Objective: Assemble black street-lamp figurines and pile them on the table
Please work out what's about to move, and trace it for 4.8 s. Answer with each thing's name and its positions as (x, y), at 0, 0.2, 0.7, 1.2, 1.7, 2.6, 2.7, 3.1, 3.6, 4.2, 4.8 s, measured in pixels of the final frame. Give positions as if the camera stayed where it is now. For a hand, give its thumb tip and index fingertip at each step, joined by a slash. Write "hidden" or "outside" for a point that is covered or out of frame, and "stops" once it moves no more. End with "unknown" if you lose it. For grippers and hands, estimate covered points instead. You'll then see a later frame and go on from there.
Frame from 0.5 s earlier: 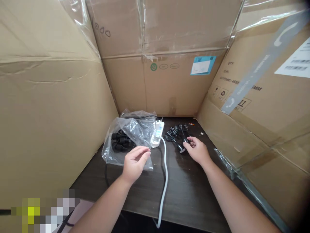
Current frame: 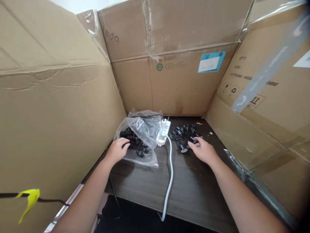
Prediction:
black three-lantern street-lamp figurine: hidden hidden (133, 149) (165, 156) (171, 156) (165, 160) (163, 160) (167, 159) stops
left hand: (129, 143)/(132, 142) (132, 148)/(136, 146) (130, 148)/(133, 149) (167, 158)/(169, 166) (171, 160)/(172, 166) (171, 161)/(170, 159) (169, 160)/(168, 160) (170, 161)/(171, 165) (169, 160)/(170, 162) (169, 160)/(170, 167) (171, 161)/(172, 167)
right hand: (189, 142)/(192, 139) (190, 142)/(194, 138) (193, 139)/(196, 136) (175, 161)/(173, 160) (173, 159)/(172, 163) (170, 165)/(170, 159) (173, 162)/(170, 156) (171, 158)/(171, 162) (171, 157)/(173, 165) (171, 157)/(172, 163) (171, 158)/(174, 166)

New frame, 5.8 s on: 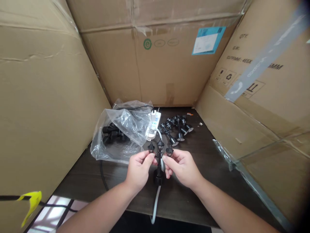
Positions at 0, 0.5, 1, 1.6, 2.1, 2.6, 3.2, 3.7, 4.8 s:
black three-lantern street-lamp figurine: (160, 161) (155, 146) (180, 131) (180, 130) (183, 129) (182, 132) stops
black three-lantern street-lamp figurine: hidden hidden hidden hidden (112, 132) (109, 156) (165, 152) (163, 152) (158, 152)
left hand: (153, 153)/(156, 160) (147, 146)/(149, 147) (134, 143)/(136, 143) (108, 131)/(115, 128) (107, 130)/(112, 130) (113, 160)/(115, 157) (166, 157)/(171, 158) (163, 155)/(162, 164) (164, 159)/(163, 153)
right hand: (160, 156)/(166, 164) (160, 160)/(158, 151) (180, 135)/(182, 131) (181, 135)/(185, 130) (182, 134)/(186, 129) (180, 135)/(182, 131) (168, 150)/(169, 158) (164, 153)/(167, 161) (161, 156)/(161, 154)

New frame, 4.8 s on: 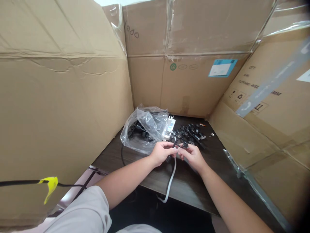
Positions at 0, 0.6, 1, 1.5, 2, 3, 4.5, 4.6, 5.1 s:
black three-lantern street-lamp figurine: (175, 146) (175, 148) (177, 148) (176, 147) (176, 150) stops
left hand: (180, 151)/(179, 148) (179, 149)/(179, 150) (179, 149)/(178, 149) (179, 150)/(179, 150) (174, 142)/(172, 149) (176, 147)/(172, 153) (175, 147)/(172, 152) (176, 148)/(174, 151) (176, 148)/(174, 151)
right hand: (177, 149)/(177, 149) (181, 145)/(182, 151) (179, 147)/(181, 152) (179, 147)/(182, 154) (181, 146)/(183, 153) (182, 147)/(185, 156) stops

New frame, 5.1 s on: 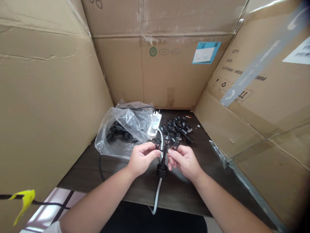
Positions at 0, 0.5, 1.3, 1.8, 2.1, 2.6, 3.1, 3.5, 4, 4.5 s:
black three-lantern street-lamp figurine: (164, 155) (160, 153) (165, 159) (165, 159) (162, 152) (164, 154) (165, 157) (160, 148) (177, 129) (179, 133)
left hand: (161, 151)/(160, 156) (158, 149)/(161, 149) (165, 159)/(166, 163) (165, 159)/(166, 163) (159, 150)/(160, 151) (157, 154)/(160, 150) (157, 156)/(160, 152) (153, 148)/(154, 144) (152, 141)/(150, 133) (143, 138)/(144, 135)
right hand: (169, 150)/(171, 160) (176, 148)/(173, 137) (168, 157)/(165, 155) (168, 156)/(164, 154) (176, 148)/(179, 131) (161, 162)/(162, 152) (158, 167)/(157, 154) (160, 163)/(157, 150) (176, 136)/(180, 130) (179, 134)/(182, 132)

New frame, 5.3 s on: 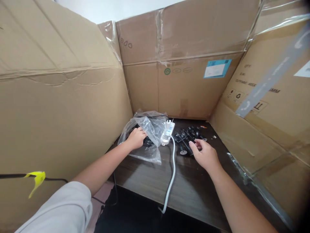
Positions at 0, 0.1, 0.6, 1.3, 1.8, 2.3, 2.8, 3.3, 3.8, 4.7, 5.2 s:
black three-lantern street-lamp figurine: hidden hidden (142, 139) (166, 157) (168, 160) (168, 161) (166, 160) (167, 158) stops
left hand: (142, 139)/(148, 138) (142, 139)/(148, 138) (139, 138)/(145, 138) (167, 161)/(167, 168) (170, 162)/(170, 164) (167, 163)/(168, 166) (166, 161)/(169, 166) (164, 163)/(165, 162) (168, 162)/(170, 165) (167, 162)/(169, 163) (167, 162)/(168, 163)
right hand: (190, 142)/(193, 141) (190, 143)/(193, 142) (190, 143)/(193, 142) (176, 158)/(175, 158) (171, 161)/(173, 166) (168, 161)/(171, 166) (168, 160)/(169, 157) (169, 169)/(169, 164) (170, 161)/(172, 164) (170, 161)/(171, 165) (169, 158)/(172, 165)

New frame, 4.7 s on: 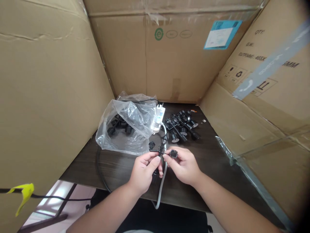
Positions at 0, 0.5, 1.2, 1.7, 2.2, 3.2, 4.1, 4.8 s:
black three-lantern street-lamp figurine: (161, 153) (161, 152) (161, 153) (162, 154) (163, 158) (166, 162) (169, 168) (169, 167)
left hand: (160, 157)/(162, 158) (160, 158)/(161, 157) (160, 156)/(161, 156) (161, 159)/(163, 168) (158, 155)/(163, 159) (161, 159)/(163, 163) (161, 169)/(166, 172) (161, 171)/(168, 173)
right hand: (164, 156)/(165, 160) (163, 154)/(166, 160) (163, 154)/(165, 159) (162, 157)/(166, 160) (166, 157)/(171, 162) (167, 162)/(172, 167) (170, 169)/(169, 169) (169, 169)/(173, 177)

